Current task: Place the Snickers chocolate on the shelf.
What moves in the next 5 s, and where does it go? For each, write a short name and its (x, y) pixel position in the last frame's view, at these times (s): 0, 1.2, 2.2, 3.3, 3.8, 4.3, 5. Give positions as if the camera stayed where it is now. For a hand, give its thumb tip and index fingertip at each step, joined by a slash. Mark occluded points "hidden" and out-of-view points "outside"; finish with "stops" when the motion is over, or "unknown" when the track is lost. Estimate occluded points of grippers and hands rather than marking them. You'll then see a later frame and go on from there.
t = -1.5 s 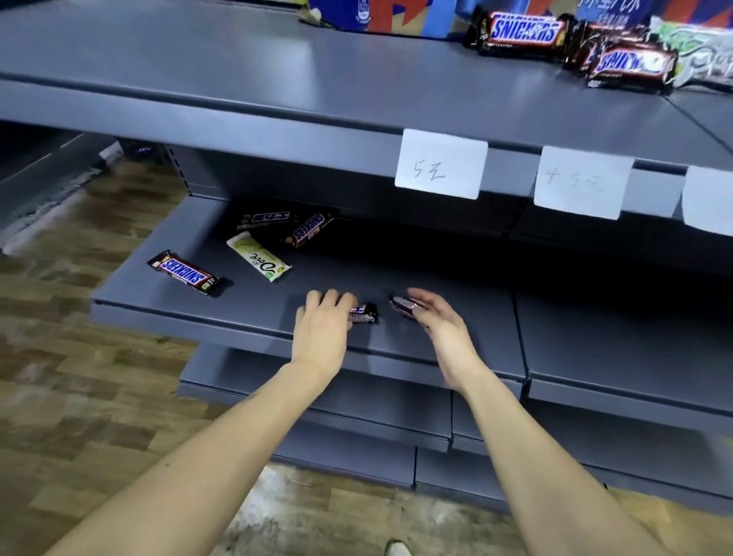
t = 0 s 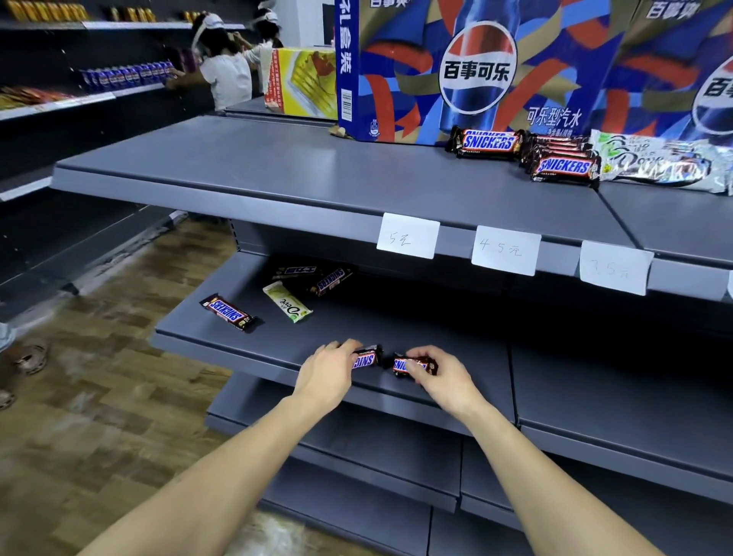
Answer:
medium Snickers bar: (359, 359) (352, 367) (407, 404) (585, 511) (654, 534) (714, 542) outside
small Snickers bar: (413, 366) (408, 372) (472, 417) (667, 509) (728, 510) outside outside
left hand: (351, 350)/(359, 339) (343, 373)/(347, 356) (410, 422)/(414, 371) (600, 536)/(596, 503) outside/(660, 531) outside/(727, 539) outside
right hand: (409, 365)/(406, 356) (407, 386)/(404, 363) (467, 434)/(467, 408) (663, 523)/(664, 494) (726, 526)/(727, 494) outside outside

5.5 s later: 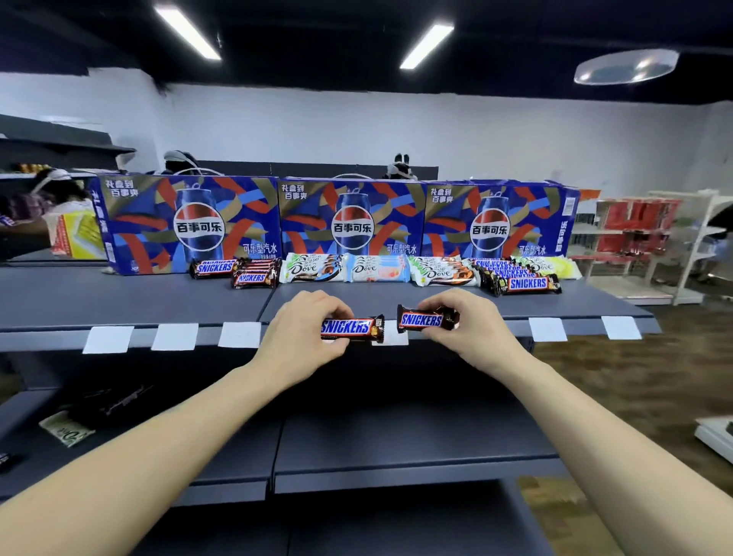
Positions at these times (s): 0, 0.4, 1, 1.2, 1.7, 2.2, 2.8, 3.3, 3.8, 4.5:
medium Snickers bar: (348, 328) (360, 291) (410, 284) (433, 284) (427, 283) (500, 288) (420, 280) (268, 278) (192, 284) (213, 272)
small Snickers bar: (425, 320) (425, 288) (470, 283) (487, 281) (474, 270) (536, 265) (467, 265) (315, 276) (244, 281) (237, 278)
left hand: (344, 340)/(350, 319) (358, 301)/(361, 285) (412, 294)/(412, 278) (434, 293)/(434, 277) (427, 289)/(428, 277) (503, 297)/(500, 279) (420, 287)/(421, 271) (266, 284)/(267, 265) (186, 289)/(194, 272) (209, 278)/(211, 263)
right hand: (427, 331)/(419, 307) (425, 296)/(420, 278) (469, 293)/(467, 276) (485, 291)/(483, 275) (473, 279)/(470, 265) (534, 273)/(533, 259) (466, 275)/(463, 261) (317, 283)/(316, 274) (250, 292)/(250, 278) (242, 284)/(249, 267)

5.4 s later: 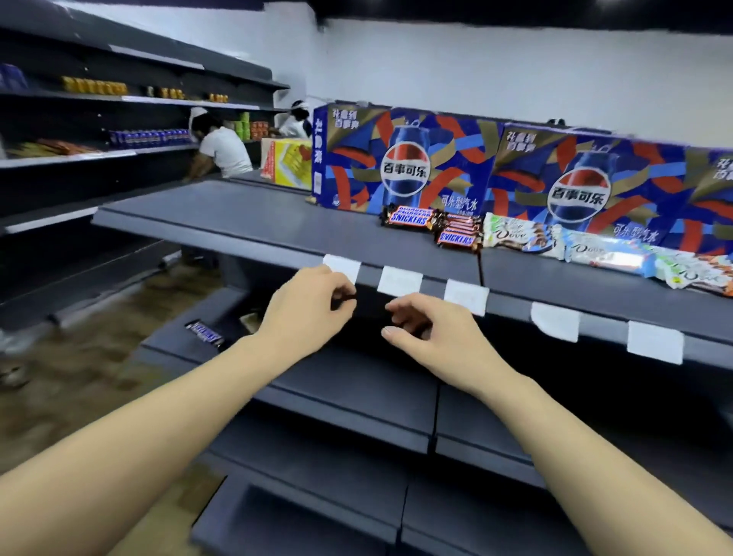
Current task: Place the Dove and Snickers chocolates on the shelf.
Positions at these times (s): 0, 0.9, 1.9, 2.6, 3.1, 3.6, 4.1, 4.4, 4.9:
yellow Dove bar: (251, 322) (251, 322) (245, 328) (255, 336) (272, 354) (313, 390) (409, 418) (502, 430) (571, 354)
long Snickers bar: hidden (284, 315) (302, 332) (330, 357) (337, 362) (375, 376) (470, 385) (561, 377) (625, 316)
left hand: (351, 299)/(353, 291) (273, 364)/(272, 347) (279, 350)/(265, 328) (294, 364)/(284, 364) (277, 375)/(278, 358) (307, 406)/(321, 378) (386, 420)/(402, 380) (461, 422)/(480, 374) (519, 361)/(543, 315)
right hand: (386, 333)/(387, 312) (294, 367)/(297, 344) (311, 344)/(326, 336) (343, 366)/(345, 351) (345, 377)/(354, 366) (379, 395)/(388, 375) (467, 404)/(475, 371) (555, 393)/(560, 355) (616, 330)/(619, 298)

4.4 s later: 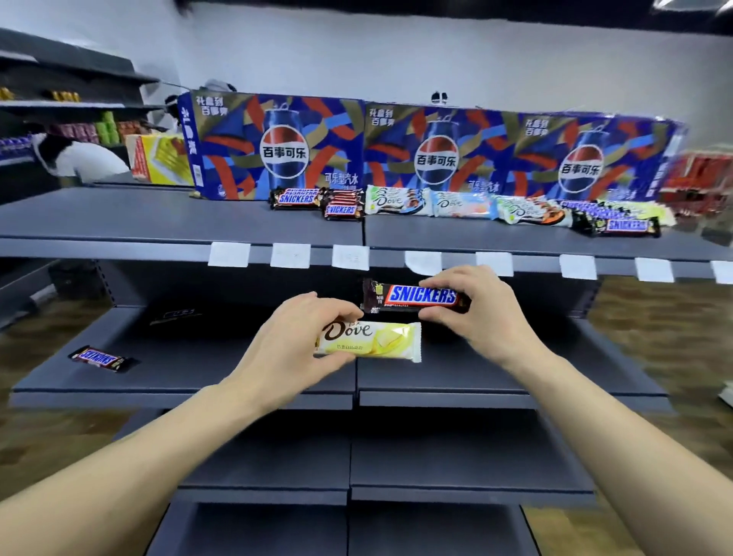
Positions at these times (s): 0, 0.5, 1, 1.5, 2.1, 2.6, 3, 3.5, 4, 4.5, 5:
yellow Dove bar: (366, 339) (407, 272) (391, 218) (406, 213) (586, 211) (668, 219) (690, 220) outside outside (723, 208) (698, 206)
long Snickers bar: (416, 296) (453, 241) (426, 207) (432, 211) (593, 219) (646, 228) (636, 225) (632, 226) stops
left hand: (351, 354)/(359, 310) (389, 294)/(398, 252) (377, 243)/(383, 210) (389, 240)/(394, 208) (543, 234)/(551, 205) (612, 241)/(624, 212) (632, 242)/(644, 213) (680, 237)/(691, 210) (688, 217)/(700, 195) (676, 223)/(683, 204) (644, 213)/(649, 210)
right hand: (421, 313)/(421, 283) (456, 256)/(455, 231) (430, 221)/(430, 202) (436, 221)/(435, 208) (581, 231)/(577, 217) (634, 237)/(630, 224) (636, 234)/(628, 222) (697, 213)/(688, 206) (710, 214)/(701, 203) (715, 220)/(704, 207) (713, 214)/(701, 200)

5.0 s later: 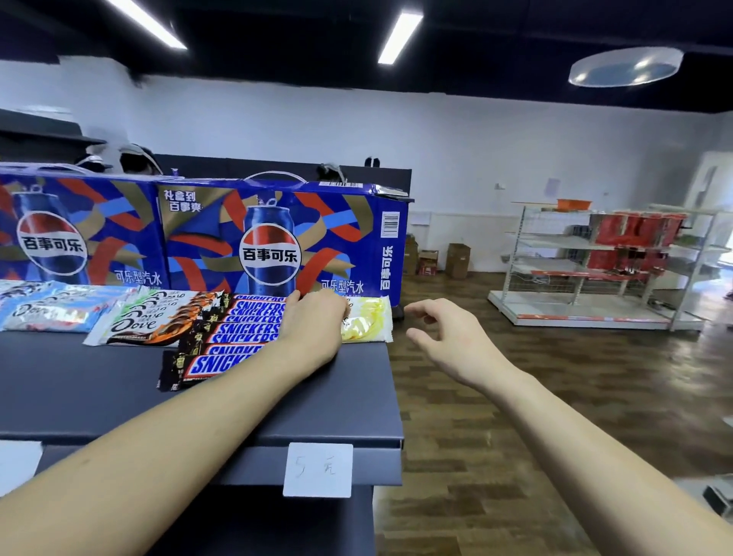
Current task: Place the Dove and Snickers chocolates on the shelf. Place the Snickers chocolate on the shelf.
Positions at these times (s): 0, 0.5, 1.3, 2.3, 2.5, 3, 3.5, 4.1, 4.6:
yellow Dove bar: (357, 322) (358, 323) (338, 332) stops
left hand: (325, 324)/(345, 316) (346, 326)/(350, 309) (43, 510)/(85, 440) unknown
right hand: (411, 328)/(404, 305) (375, 329)/(377, 310) (175, 521)/(200, 436) outside outside outside outside outside outside

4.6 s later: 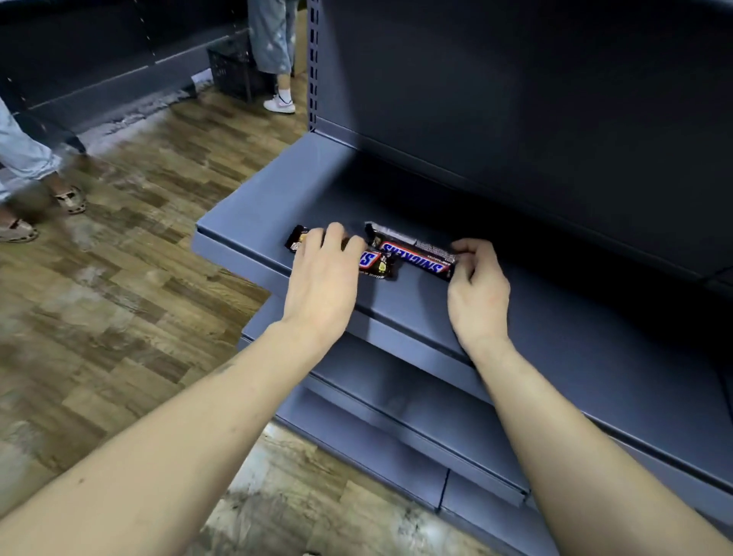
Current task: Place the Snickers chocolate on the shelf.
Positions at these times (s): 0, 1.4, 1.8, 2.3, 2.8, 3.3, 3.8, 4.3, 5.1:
long Snickers bar: (344, 252) (347, 260) (362, 290) (484, 439) hidden hidden hidden hidden hidden
long Snickers bar: (412, 251) (443, 263) (446, 285) (560, 362) hidden hidden hidden hidden hidden
left hand: (335, 272)/(352, 246) (347, 266)/(343, 238) (337, 285)/(357, 252) (442, 427)/(475, 367) unknown
right hand: (469, 259)/(456, 246) (447, 277)/(470, 250) (453, 308)/(465, 285) (580, 407)/(603, 367) unknown

